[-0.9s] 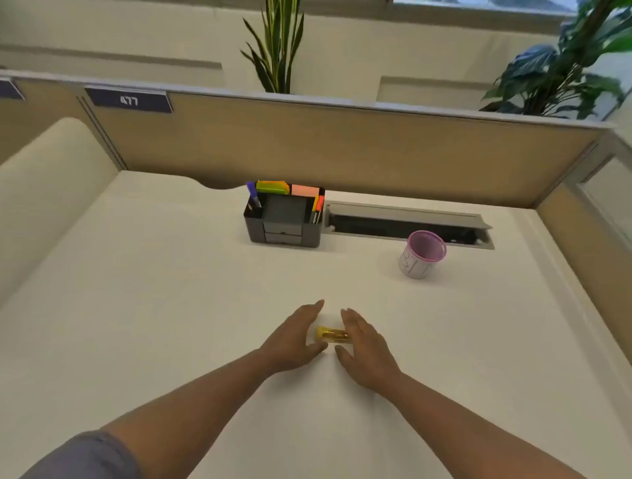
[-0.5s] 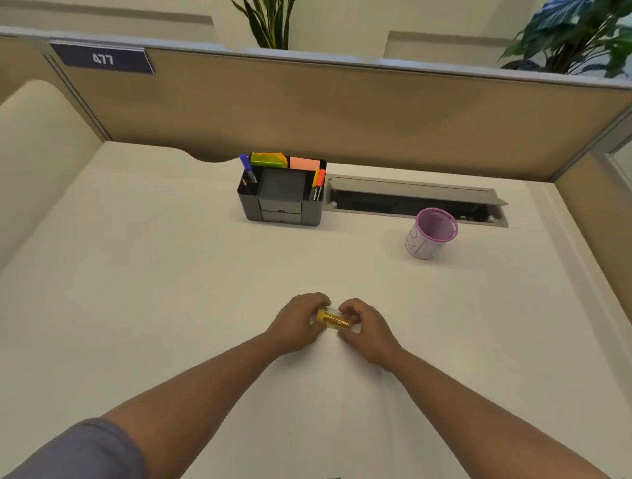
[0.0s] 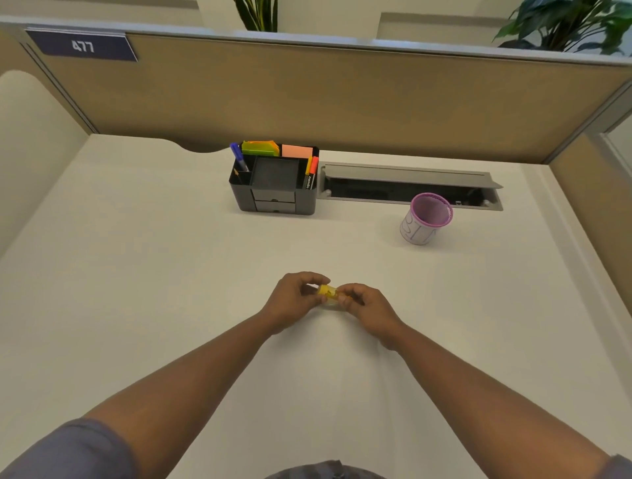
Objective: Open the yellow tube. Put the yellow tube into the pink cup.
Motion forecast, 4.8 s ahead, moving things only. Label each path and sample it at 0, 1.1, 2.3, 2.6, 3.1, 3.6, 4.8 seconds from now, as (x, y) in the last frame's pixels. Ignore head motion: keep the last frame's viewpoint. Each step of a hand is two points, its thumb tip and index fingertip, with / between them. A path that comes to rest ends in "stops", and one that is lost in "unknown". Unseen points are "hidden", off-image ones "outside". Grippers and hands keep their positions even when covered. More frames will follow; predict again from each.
yellow translucent tube: (334, 294) (333, 290) (429, 223) (442, 217) (438, 213) (445, 210) (440, 213)
yellow tube cap: (323, 290) (318, 283) (329, 279) (327, 279) (326, 278) (326, 279) (326, 270)
left hand: (323, 299)/(329, 285) (320, 290)/(323, 281) (333, 283)/(330, 277) (332, 283)/(329, 276) (332, 283)/(329, 276) (331, 284)/(330, 277) (335, 276)/(330, 272)
right hand: (340, 299)/(336, 294) (342, 306)/(340, 293) (427, 232)/(427, 225) (441, 221)/(445, 212) (443, 215)/(447, 208) (448, 211)/(450, 201) (451, 219)/(458, 208)

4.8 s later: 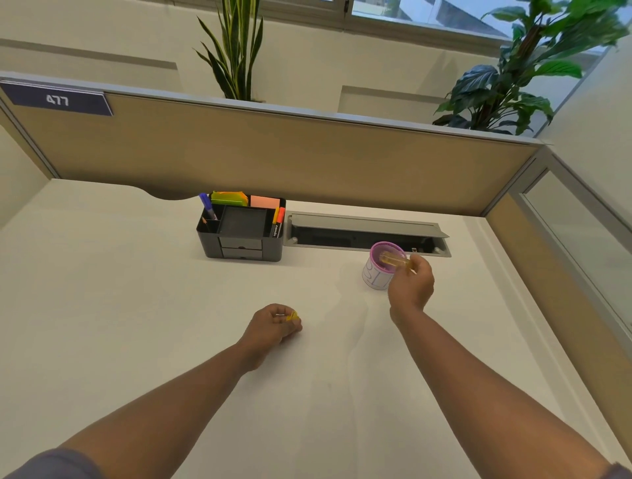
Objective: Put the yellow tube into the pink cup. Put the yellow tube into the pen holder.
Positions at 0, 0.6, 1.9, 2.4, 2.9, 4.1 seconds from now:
yellow translucent tube: (395, 261) (315, 280) (303, 284) (300, 285) (293, 298) (243, 226)
yellow tube cap: (291, 317) (288, 276) (287, 281) (285, 285) (281, 289) (229, 224)
left hand: (300, 323)/(296, 319) (295, 283)/(292, 270) (284, 283)/(288, 274) (280, 287)/(285, 279) (277, 293)/(281, 282) (246, 282)/(249, 281)
right hand: (405, 266)/(410, 256) (332, 284)/(332, 273) (321, 286)/(318, 280) (314, 291)/(314, 280) (303, 312)/(303, 304) (253, 232)/(251, 227)

